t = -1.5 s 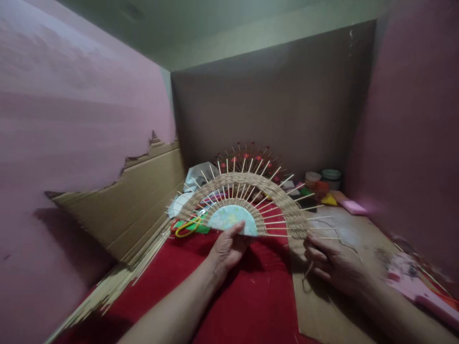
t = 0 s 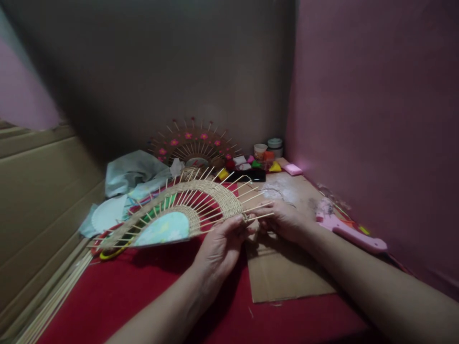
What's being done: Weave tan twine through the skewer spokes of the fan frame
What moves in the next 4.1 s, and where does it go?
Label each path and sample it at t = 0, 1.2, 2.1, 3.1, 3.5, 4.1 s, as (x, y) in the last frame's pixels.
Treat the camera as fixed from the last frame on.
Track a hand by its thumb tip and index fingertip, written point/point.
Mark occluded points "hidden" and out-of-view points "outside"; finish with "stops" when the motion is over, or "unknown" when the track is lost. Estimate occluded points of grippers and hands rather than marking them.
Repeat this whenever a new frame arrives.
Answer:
tan twine strand: (257, 212) (258, 200) (257, 201) (257, 202) (260, 201) (259, 194)
left hand: (245, 218)/(246, 214) (243, 220)/(239, 217) (245, 224)/(243, 221) (248, 227)/(246, 222) stops
right hand: (251, 214)/(252, 218) (263, 196)/(268, 200) (253, 195)/(260, 198) (256, 196)/(264, 199) (262, 194)/(270, 197) (258, 188)/(267, 196)

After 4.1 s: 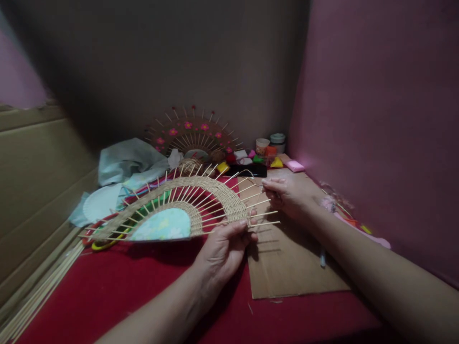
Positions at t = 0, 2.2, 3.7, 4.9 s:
woven skewer fan frame with pale blue center: (172, 201) (185, 211) (182, 220) (184, 225)
tan twine strand: (261, 189) (248, 197) (255, 198) (259, 198)
left hand: (250, 222)/(250, 218) (229, 213)/(235, 210) (223, 229)/(244, 209) (241, 244)/(259, 228)
right hand: (261, 183)/(269, 191) (244, 196)/(250, 198) (250, 196)/(260, 198) (263, 197)/(262, 199)

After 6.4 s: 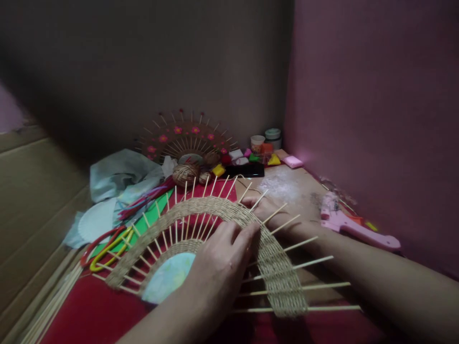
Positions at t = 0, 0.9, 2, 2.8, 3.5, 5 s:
woven skewer fan frame with pale blue center: (192, 241) (204, 258) (214, 260) (211, 255) stops
tan twine strand: (241, 196) hidden (244, 193) (248, 190) (254, 190) (242, 192)
left hand: (248, 246)/(259, 227) (219, 194)/(222, 190) (238, 204)/(245, 197) (235, 207)/(238, 205) (247, 194)/(247, 194) (234, 193)/(234, 195)

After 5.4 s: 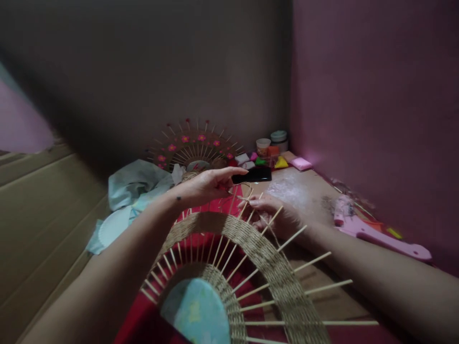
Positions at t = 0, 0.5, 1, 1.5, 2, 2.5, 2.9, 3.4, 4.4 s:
woven skewer fan frame with pale blue center: (215, 262) (216, 262) (215, 262) (213, 263) (213, 263) (212, 264) (211, 264) (209, 264) (208, 241)
tan twine strand: (245, 195) (243, 193) (234, 195) (231, 196) (230, 198) (227, 195) (223, 195) (221, 201) (210, 186)
left hand: (232, 193)/(248, 173) (229, 180)/(238, 175) (221, 187)/(222, 192) (219, 193)/(216, 196) (210, 196)/(223, 189) (206, 187)/(211, 184) (198, 190)/(207, 179) (198, 199)/(206, 195) (171, 190)/(173, 187)
right hand: (251, 205)/(242, 207) (251, 206)/(245, 208) (251, 207)/(243, 209) (252, 208)/(243, 209) (252, 209)/(243, 209) (253, 208)/(243, 210) (254, 209)/(243, 210) (253, 208)/(245, 208) (251, 215)/(242, 219)

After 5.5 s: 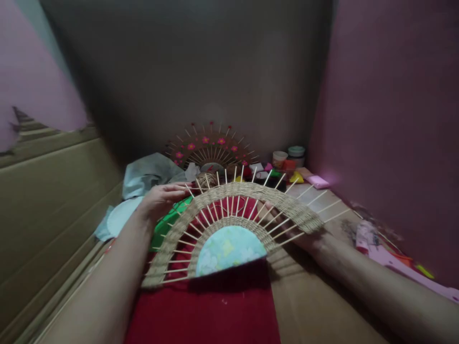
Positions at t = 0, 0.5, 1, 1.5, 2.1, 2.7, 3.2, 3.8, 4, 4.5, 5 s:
woven skewer fan frame with pale blue center: hidden (239, 215) (232, 239) (232, 244) (230, 264) (232, 267) (233, 267) (232, 265) (232, 264) (232, 255) (234, 243)
tan twine strand: (201, 187) (198, 196) (190, 212) (189, 214) (190, 228) (185, 241) (183, 237) (182, 237) (183, 234) (186, 226) (196, 216)
left hand: (185, 194)/(187, 189) (187, 203)/(189, 198) (183, 217)/(184, 215) (183, 228)/(185, 226) (181, 242)/(185, 240) (171, 249)/(174, 250) (168, 240)/(167, 243) (162, 251)/(166, 249) (159, 251)/(174, 240) (173, 253)/(175, 251) (184, 254)/(190, 252)

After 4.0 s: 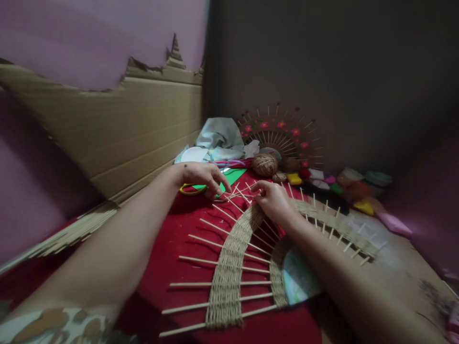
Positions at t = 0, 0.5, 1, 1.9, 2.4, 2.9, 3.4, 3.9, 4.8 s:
woven skewer fan frame with pale blue center: (277, 243) (281, 235) (286, 226) (289, 227) (290, 227) (290, 224) (297, 222) (301, 224) (301, 221)
tan twine strand: (240, 194) (246, 188) (258, 185) (254, 191) (257, 189) (258, 187) (261, 189) (254, 190) (246, 193)
left hand: (220, 195)/(230, 194) (230, 203)/(229, 203) (240, 209)/(243, 211) (236, 200)/(239, 203) (232, 196)/(237, 197) (234, 199)/(239, 202) (235, 214)/(238, 217) (238, 217)/(241, 221) (233, 207)/(233, 211)
right hand: (258, 196)/(251, 193) (268, 190)/(260, 184) (277, 183)/(271, 176) (282, 188)/(274, 183) (284, 187)/(278, 183) (285, 181)/(282, 175) (286, 181)/(284, 174) (270, 185)/(263, 182) (258, 195)/(256, 200)

